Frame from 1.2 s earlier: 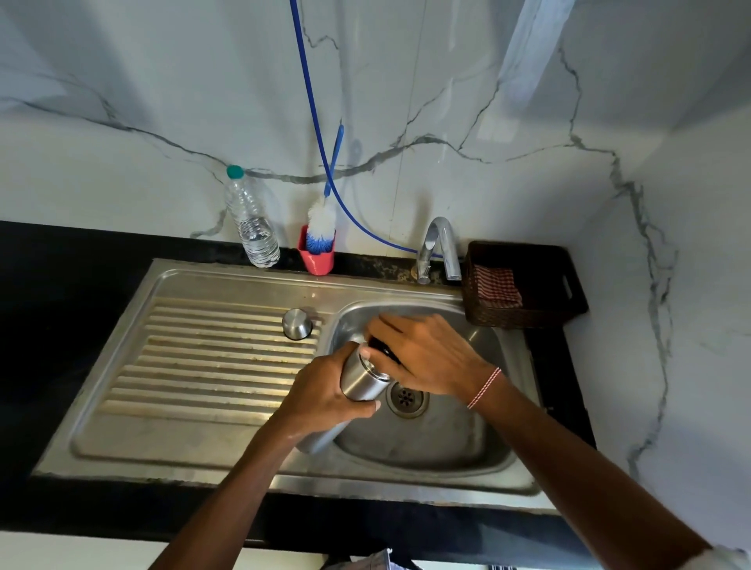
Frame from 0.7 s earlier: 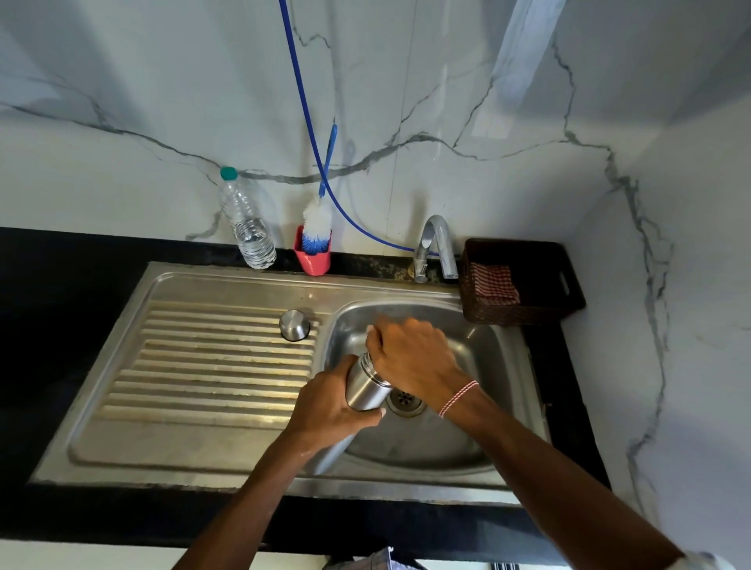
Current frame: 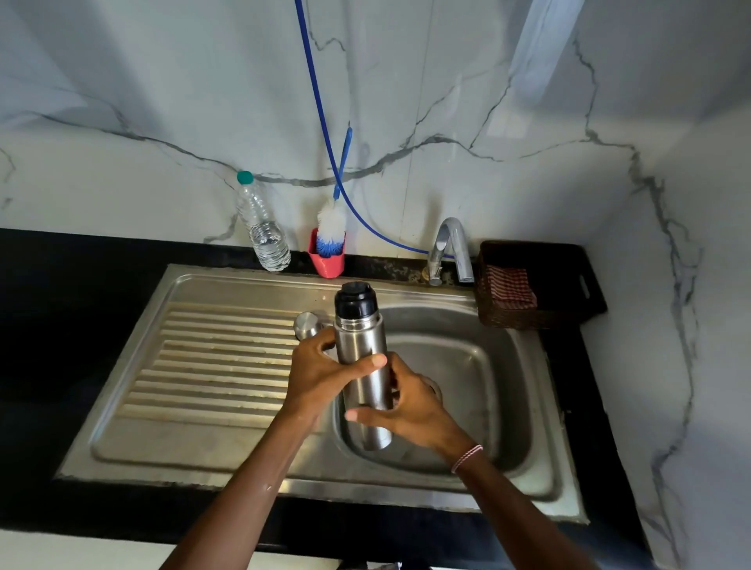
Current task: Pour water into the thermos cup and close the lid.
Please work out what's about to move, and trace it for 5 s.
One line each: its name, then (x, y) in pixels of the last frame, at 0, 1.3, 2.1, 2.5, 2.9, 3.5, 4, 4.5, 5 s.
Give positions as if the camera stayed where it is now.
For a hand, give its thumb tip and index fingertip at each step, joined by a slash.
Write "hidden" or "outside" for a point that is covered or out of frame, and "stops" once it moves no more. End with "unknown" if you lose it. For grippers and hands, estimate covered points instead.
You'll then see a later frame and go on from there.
stainless steel thermos flask: (365, 376) (408, 390) (424, 395) (428, 392) (433, 407) (435, 402) (432, 393) (424, 398) (426, 399)
steel thermos cup lid: (307, 326) (324, 312) (397, 344) (400, 338) (411, 334) (404, 333) (406, 325) (406, 327) (421, 312)
black thermos stopper: (356, 301) (387, 338) hidden hidden hidden hidden hidden hidden hidden
left hand: (384, 363)/(362, 341) (329, 316)/(325, 294) (406, 345)/(400, 307) (412, 335)/(402, 304) (419, 324)/(418, 316) (400, 311)/(406, 284) (407, 288)/(393, 290) (429, 292)/(417, 295) (455, 308)/(429, 284)
right hand: (348, 414)/(366, 358) (387, 412)/(409, 371) (406, 420)/(430, 369) (412, 415)/(439, 366) (410, 428)/(429, 385) (416, 422)/(436, 371) (410, 411)/(438, 361) (401, 414)/(428, 366) (396, 414)/(413, 367)

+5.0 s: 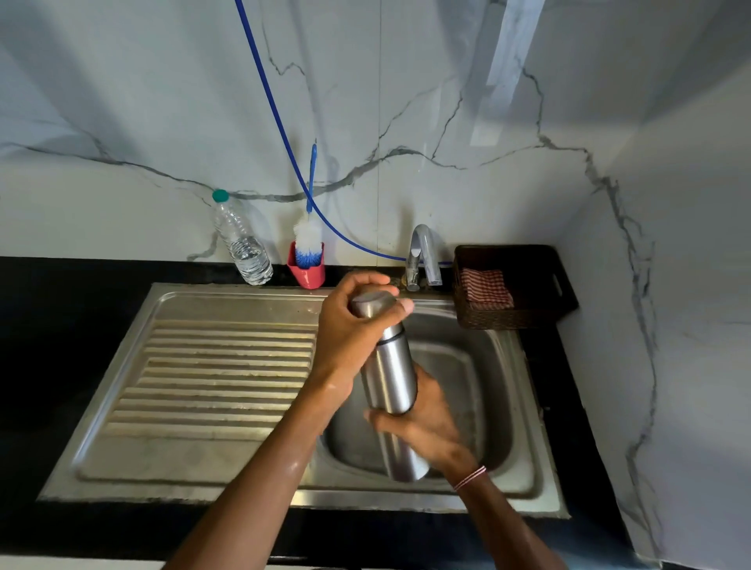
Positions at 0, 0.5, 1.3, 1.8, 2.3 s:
stainless steel thermos flask: (394, 400) (388, 403) (303, 364) (271, 298) (258, 284)
steel thermos cup lid: (377, 314) (370, 324) (303, 330) (273, 267) (260, 253)
left hand: (412, 309)/(389, 288) (402, 342)/(382, 308) (277, 306)/(288, 290) (244, 363)/(223, 343) (252, 367)/(235, 346)
right hand: (364, 415)/(382, 370) (359, 422)/(377, 375) (282, 366)/(309, 321) (253, 303)/(278, 269) (240, 285)/(266, 253)

